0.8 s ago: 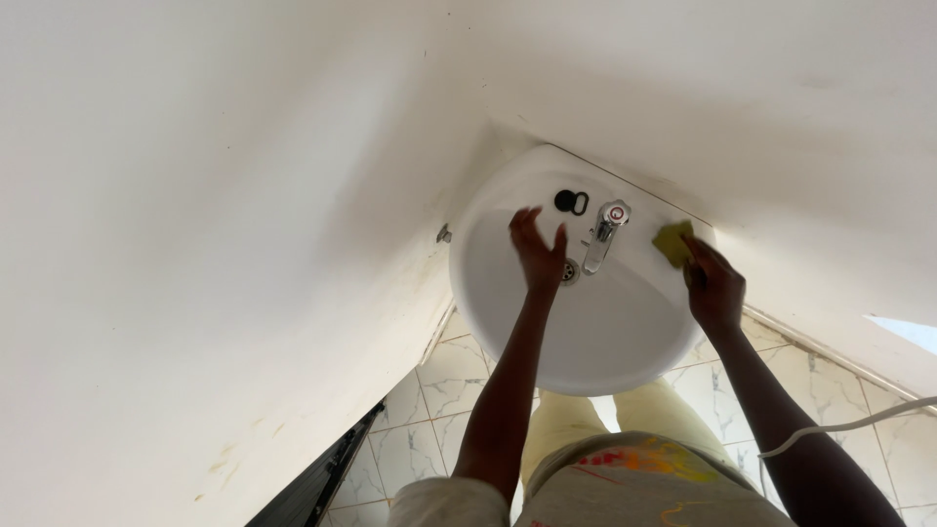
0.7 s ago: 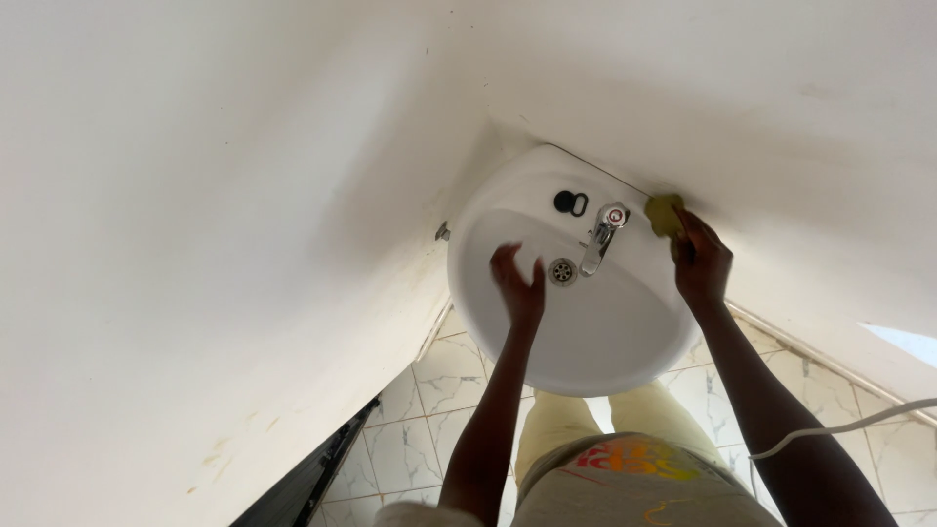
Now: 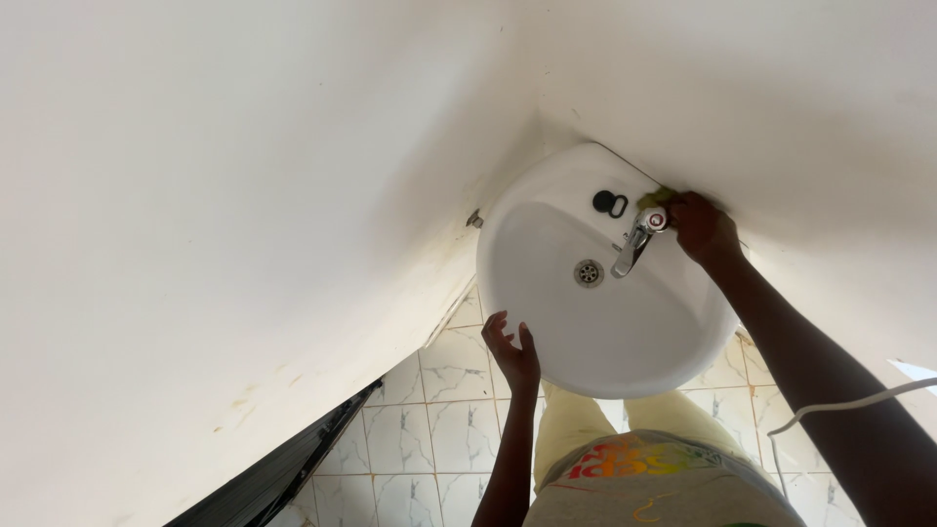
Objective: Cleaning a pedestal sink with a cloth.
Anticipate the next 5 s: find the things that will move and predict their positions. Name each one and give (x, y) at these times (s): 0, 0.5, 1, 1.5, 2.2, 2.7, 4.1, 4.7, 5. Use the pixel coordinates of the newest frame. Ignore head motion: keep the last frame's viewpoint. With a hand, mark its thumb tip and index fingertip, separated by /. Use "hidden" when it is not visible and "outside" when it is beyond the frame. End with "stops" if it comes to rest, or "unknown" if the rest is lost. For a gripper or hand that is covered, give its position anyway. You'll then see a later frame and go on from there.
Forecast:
olive green cloth: (657, 199) (667, 292) (628, 266) (633, 256) (643, 261) (588, 313) (622, 321) (596, 277) (596, 280)
left hand: (523, 324)/(505, 312) (520, 325)/(505, 313) (515, 324)/(502, 312) (511, 335)/(497, 325) (500, 345)/(492, 335) (584, 327)/(545, 294) (658, 363)/(643, 357) (615, 292)/(607, 296) (611, 289)/(605, 294)
right hand: (673, 224)/(663, 212) (684, 289)/(683, 283) (609, 268)/(607, 252) (651, 233)/(671, 237) (675, 247)/(652, 233) (593, 302)/(589, 297) (596, 295)/(601, 318) (585, 239)/(584, 264) (589, 237)/(586, 261)

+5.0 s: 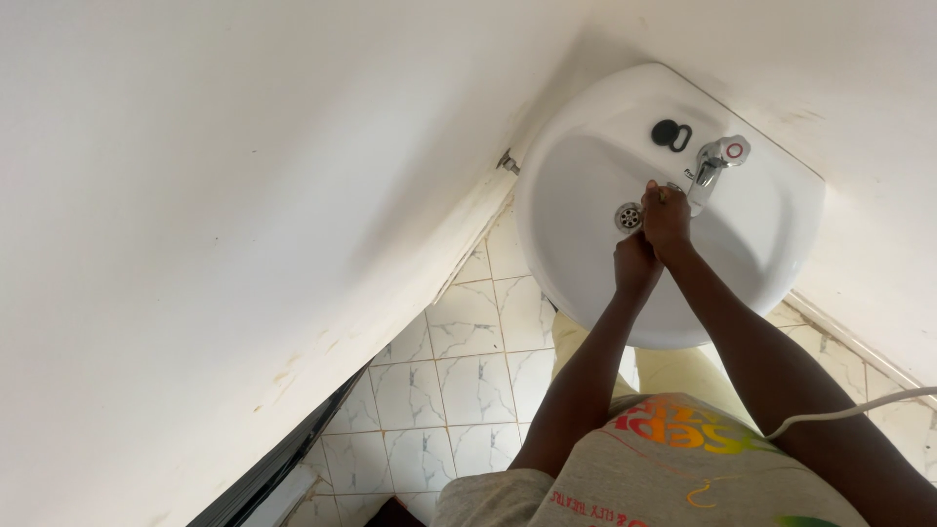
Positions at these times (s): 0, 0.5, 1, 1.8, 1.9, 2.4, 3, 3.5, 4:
olive green cloth: (651, 228) (674, 239) (665, 285) (587, 259) (593, 248) (622, 298) (688, 269) (590, 296) (542, 185)
left hand: (666, 238)/(658, 244) (679, 245)/(666, 252) (637, 300)/(626, 277) (540, 303)/(525, 292) (536, 313)/(519, 301) (523, 393)/(549, 400) (547, 365)/(548, 379) (514, 305)/(516, 299) (483, 344)/(490, 335)
right hand: (649, 181)/(643, 208) (686, 201)/(669, 219) (704, 271)/(702, 266) (588, 281)/(578, 260) (595, 275)/(593, 263) (620, 325)/(618, 318) (677, 294)/(674, 270) (600, 334)/(578, 310) (524, 227)/(526, 226)

